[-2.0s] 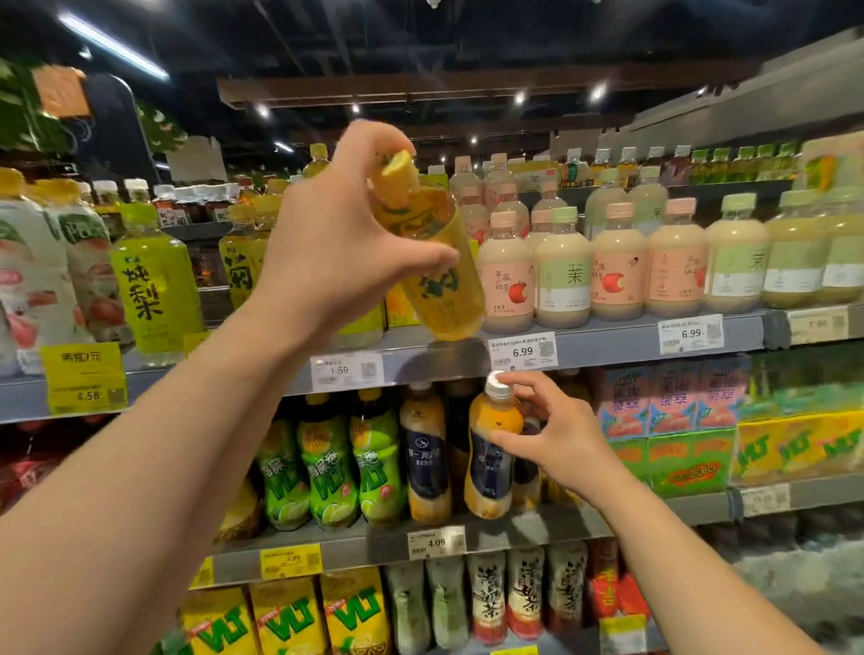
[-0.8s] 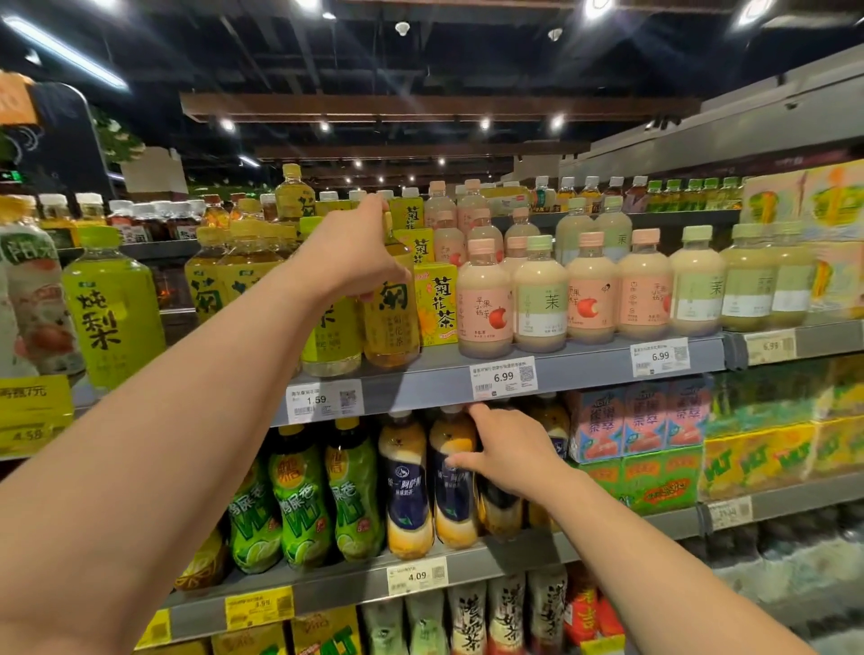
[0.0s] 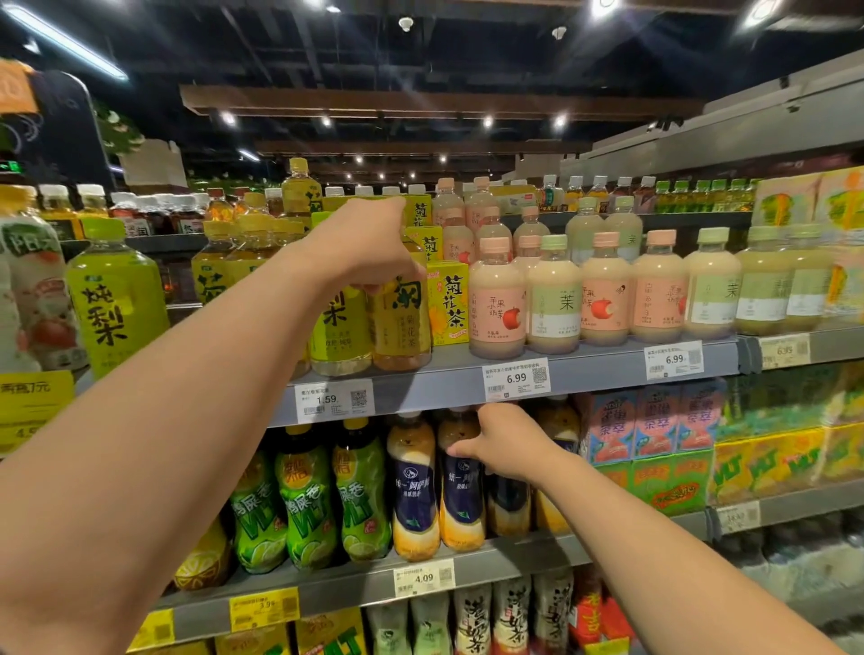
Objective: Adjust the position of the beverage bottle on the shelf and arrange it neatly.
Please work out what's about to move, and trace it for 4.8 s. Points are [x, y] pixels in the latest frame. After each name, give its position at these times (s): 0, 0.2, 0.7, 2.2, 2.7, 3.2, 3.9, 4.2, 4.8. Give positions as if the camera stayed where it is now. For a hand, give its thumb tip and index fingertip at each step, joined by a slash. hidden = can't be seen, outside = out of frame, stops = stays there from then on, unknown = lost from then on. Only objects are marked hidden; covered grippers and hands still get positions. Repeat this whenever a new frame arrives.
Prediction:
green pear drink bottle: [339, 319] [339, 319] [339, 319] [253, 240] outside [1, 306] [21, 303] stops
left hand: [422, 267]/[401, 205] [426, 269]/[406, 181] [305, 212]/[279, 179] [126, 293]/[104, 253] outside outside outside [126, 277]/[131, 239] [263, 288]/[230, 229]
right hand: [445, 447]/[479, 443] [453, 453]/[474, 422] [396, 339]/[400, 314] [206, 246]/[235, 108] outside outside [13, 204]/[53, 163] [280, 183]/[306, 162] [348, 292]/[362, 203]

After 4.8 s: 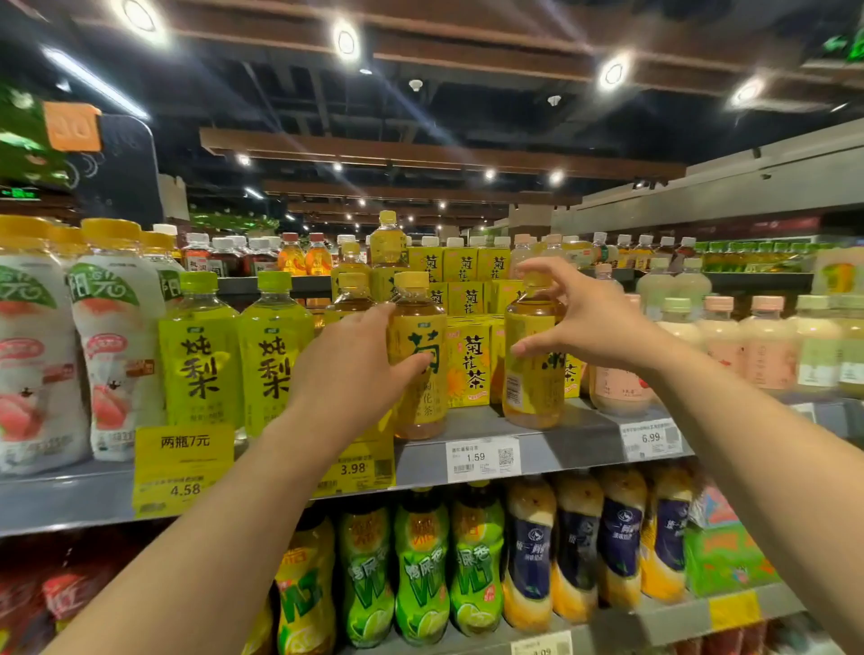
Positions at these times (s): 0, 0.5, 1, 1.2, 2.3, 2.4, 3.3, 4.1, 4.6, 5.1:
yellow chrysanthemum tea bottle: [535, 352] [459, 268] [331, 301] [332, 322] [355, 354] stops
jasmine milk tea bottle with pale green label: hidden hidden [678, 356] [678, 356] [678, 356] [678, 356] [678, 356] [678, 356] [659, 366] [650, 364]
left hand: [434, 346]/[393, 286] [360, 319]/[336, 273] [280, 320]/[260, 264] [286, 325]/[270, 262] [293, 411]/[292, 361] [303, 451]/[301, 399] [795, 594]/[725, 513] [772, 353]/[731, 330] [717, 305]/[692, 300] [708, 307]/[685, 301]
right hand: [511, 351]/[516, 265] [439, 263]/[467, 136] [290, 304]/[318, 180] [290, 328]/[316, 211] [325, 363]/[345, 305] [332, 426]/[356, 374] outside/[809, 583] outside/[859, 385] [815, 309]/[809, 283] [797, 305]/[777, 284]

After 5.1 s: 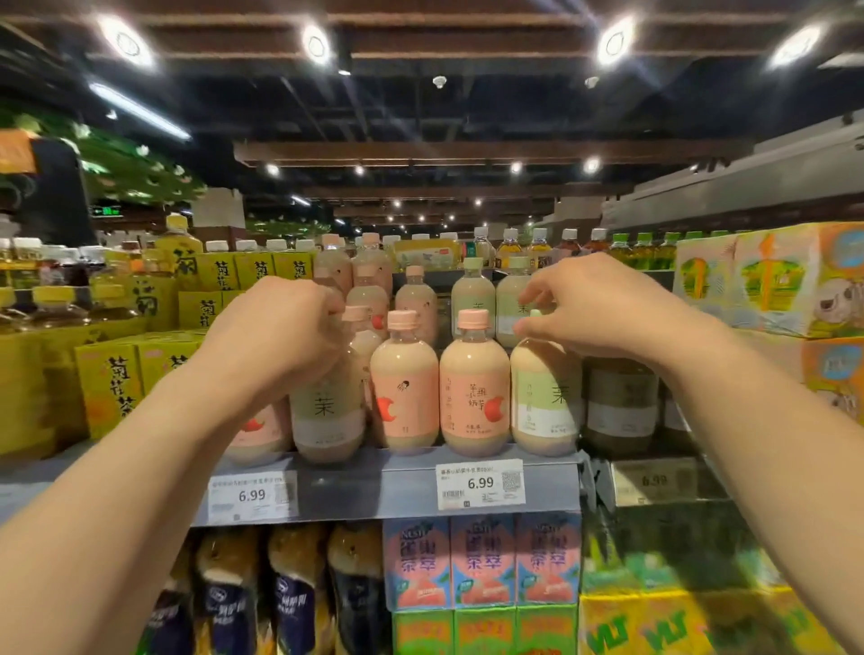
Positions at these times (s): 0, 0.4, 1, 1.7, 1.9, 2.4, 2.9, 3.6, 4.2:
jasmine milk tea bottle with pale green label: [327, 394] [328, 382] [276, 427] [214, 460] [212, 463] [280, 395] [471, 320] [474, 388] [474, 390]
pink apple milk tea bottle: [474, 386] [473, 387] [472, 375] [315, 381] [319, 392] [321, 386] stops
left hand: [349, 324]/[344, 316] [351, 306]/[336, 294] [309, 319]/[286, 283] [230, 359]/[218, 322] [223, 365]/[214, 325] [286, 291]/[273, 258] [499, 236]/[472, 200] [507, 326]/[480, 320] [510, 338]/[487, 313]
right hand: [508, 321]/[513, 290] [472, 303]/[458, 300] [447, 320]/[454, 309] [286, 323]/[305, 320] [294, 335]/[308, 332] [354, 293]/[344, 253] [530, 313]/[533, 308] [532, 317]/[534, 309] [544, 321]/[542, 291]

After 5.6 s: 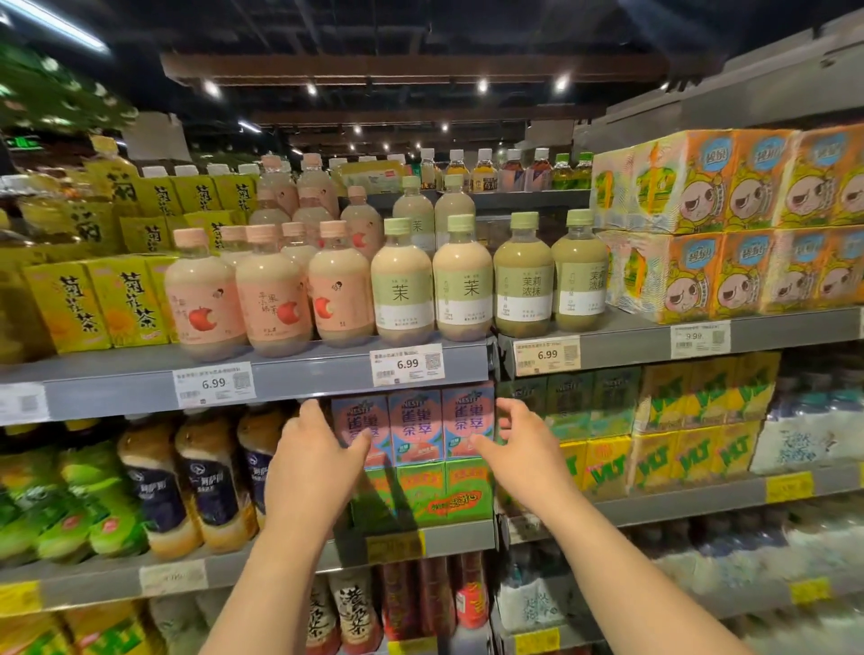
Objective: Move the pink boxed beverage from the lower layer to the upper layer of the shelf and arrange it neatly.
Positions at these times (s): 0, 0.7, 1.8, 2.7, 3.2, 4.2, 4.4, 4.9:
pink Nestea carton pack: [414, 424] [413, 432] [420, 451] outside outside outside outside outside
left hand: [369, 430]/[325, 418] [379, 433]/[337, 427] [395, 462]/[347, 433] outside/[807, 489] outside outside outside outside
right hand: [465, 436]/[494, 399] [447, 422]/[488, 414] [441, 456]/[495, 440] outside outside outside outside outside

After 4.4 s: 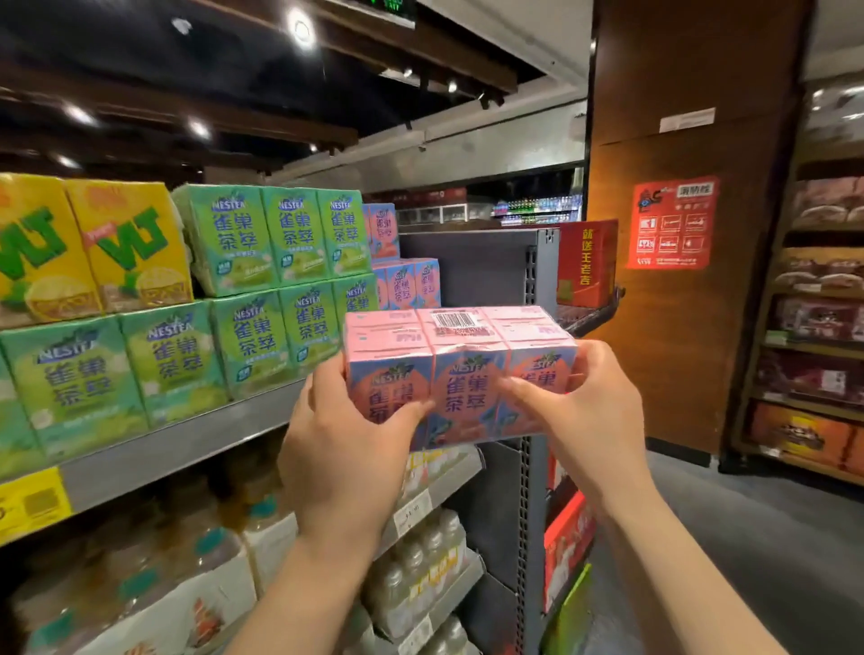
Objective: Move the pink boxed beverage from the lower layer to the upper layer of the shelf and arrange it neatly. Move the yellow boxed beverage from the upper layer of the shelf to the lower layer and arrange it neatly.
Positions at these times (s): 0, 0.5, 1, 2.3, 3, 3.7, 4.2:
pink Nestea carton pack: [462, 377] [470, 254] [441, 225] [379, 236] [388, 231] stops
left hand: [427, 396]/[362, 359] [446, 281]/[410, 236] [417, 252]/[395, 216] [368, 214]/[351, 200] [398, 218]/[383, 202] [292, 270]/[236, 264] [9, 273]/outside
right hand: [495, 377]/[545, 356] [524, 261]/[553, 241] [490, 236]/[512, 208] [407, 235]/[423, 191] [422, 248]/[428, 223] [337, 269]/[333, 265] [152, 277]/[173, 251]

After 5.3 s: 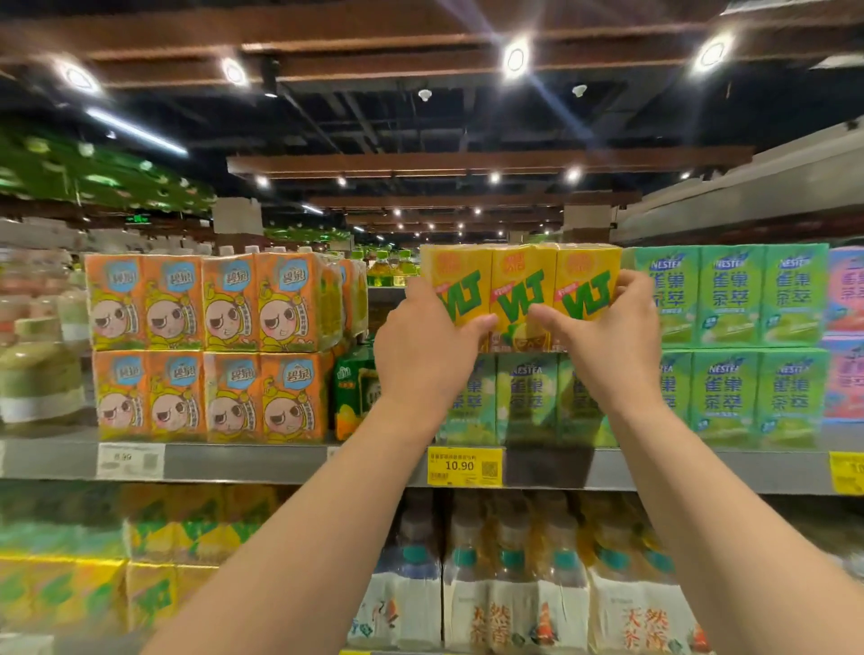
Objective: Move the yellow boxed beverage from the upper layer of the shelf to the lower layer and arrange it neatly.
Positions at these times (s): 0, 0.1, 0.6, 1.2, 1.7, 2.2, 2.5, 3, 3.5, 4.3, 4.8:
yellow VLT carton pack: [522, 296] [521, 297] [458, 347] outside outside outside outside outside outside outside outside
left hand: [494, 309]/[432, 293] [494, 311]/[428, 295] [425, 396]/[338, 389] outside outside outside outside outside outside outside outside
right hand: [529, 303]/[610, 273] [531, 303]/[607, 274] [493, 374]/[567, 332] [26, 537]/[144, 455] outside outside outside outside outside outside [34, 520]/[72, 497]

